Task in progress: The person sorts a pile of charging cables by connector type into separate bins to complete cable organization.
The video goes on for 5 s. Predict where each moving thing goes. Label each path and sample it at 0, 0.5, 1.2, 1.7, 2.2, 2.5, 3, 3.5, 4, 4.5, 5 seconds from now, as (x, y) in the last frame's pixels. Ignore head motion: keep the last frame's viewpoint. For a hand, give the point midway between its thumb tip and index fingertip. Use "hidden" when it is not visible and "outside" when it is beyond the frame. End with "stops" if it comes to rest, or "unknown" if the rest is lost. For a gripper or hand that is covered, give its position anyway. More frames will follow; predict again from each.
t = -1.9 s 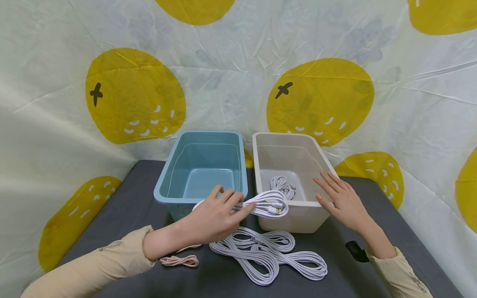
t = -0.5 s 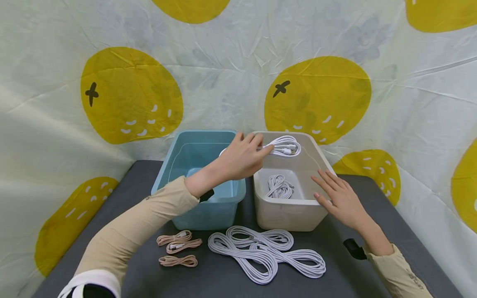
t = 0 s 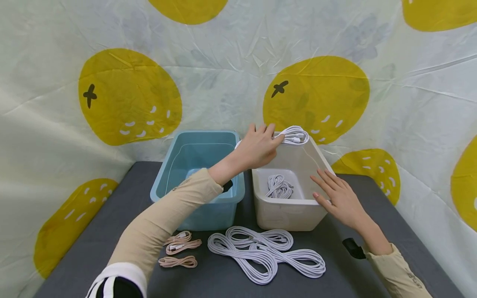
white coiled cable with gold plug: (274, 139) (277, 137) (280, 140) (288, 192) stops
left hand: (282, 142) (287, 142) (291, 142) (298, 145) (292, 147) (290, 149) (284, 153) (276, 162) (272, 183) (266, 212) (259, 240)

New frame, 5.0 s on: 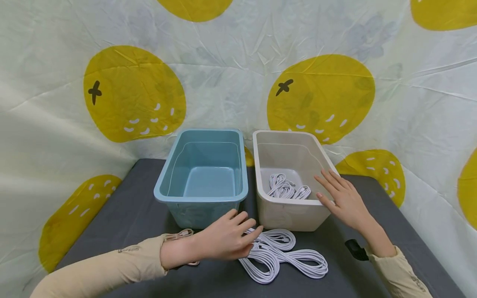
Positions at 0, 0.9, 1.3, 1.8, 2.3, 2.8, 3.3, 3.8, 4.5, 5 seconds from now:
large white coiled cable: (245, 257) (245, 257) (245, 257) (244, 256) (244, 258) (245, 258) (247, 254) (247, 243) (252, 217) (258, 193)
left hand: (262, 238) (254, 260) (252, 260) (252, 258) (253, 261) (254, 262) (256, 257) (256, 246) (261, 217) (266, 195)

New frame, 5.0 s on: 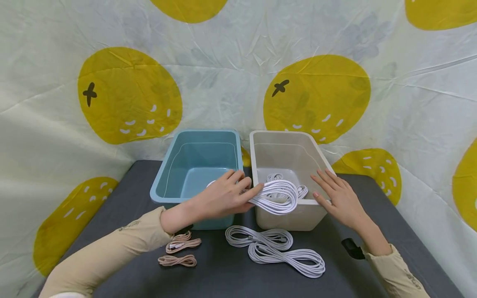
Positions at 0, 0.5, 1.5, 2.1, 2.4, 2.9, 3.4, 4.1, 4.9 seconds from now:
large white coiled cable: (254, 194) (261, 171) (279, 146) (284, 143) (285, 144) (287, 145) (278, 183) stops
left hand: (262, 196) (270, 173) (289, 147) (294, 144) (294, 145) (297, 143) (299, 146) (295, 148) (286, 162)

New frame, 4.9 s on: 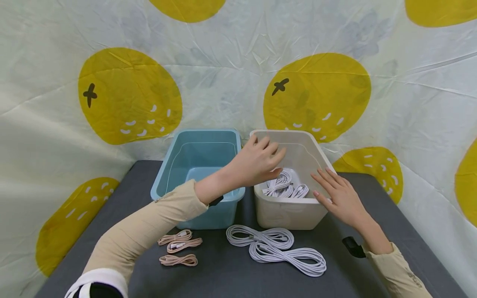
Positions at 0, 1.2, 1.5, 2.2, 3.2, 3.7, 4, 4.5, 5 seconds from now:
left hand: (286, 161) (277, 223) (279, 242) (282, 258) (283, 260) (283, 267) stops

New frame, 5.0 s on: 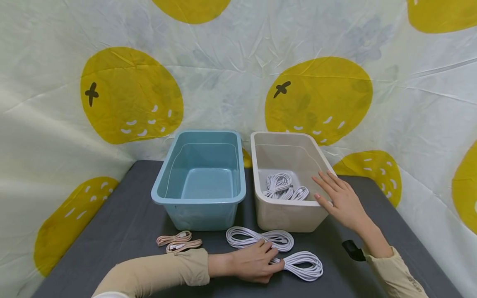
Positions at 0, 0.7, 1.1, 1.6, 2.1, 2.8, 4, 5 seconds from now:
white figure-eight coiled cable: (282, 264) (276, 262) (271, 256) (265, 241) (263, 225) (263, 189) (288, 147) (284, 155)
left hand: (283, 270) (277, 268) (271, 263) (264, 250) (262, 230) (263, 192) (290, 149) (300, 145)

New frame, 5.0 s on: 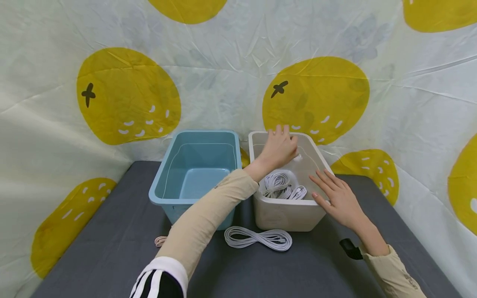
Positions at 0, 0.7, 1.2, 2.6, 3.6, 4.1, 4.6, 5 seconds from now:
white figure-eight coiled cable: (282, 155) (280, 184) stops
left hand: (298, 145) (299, 152) (296, 156) (280, 209) (273, 236) (273, 240) (268, 241) (265, 239)

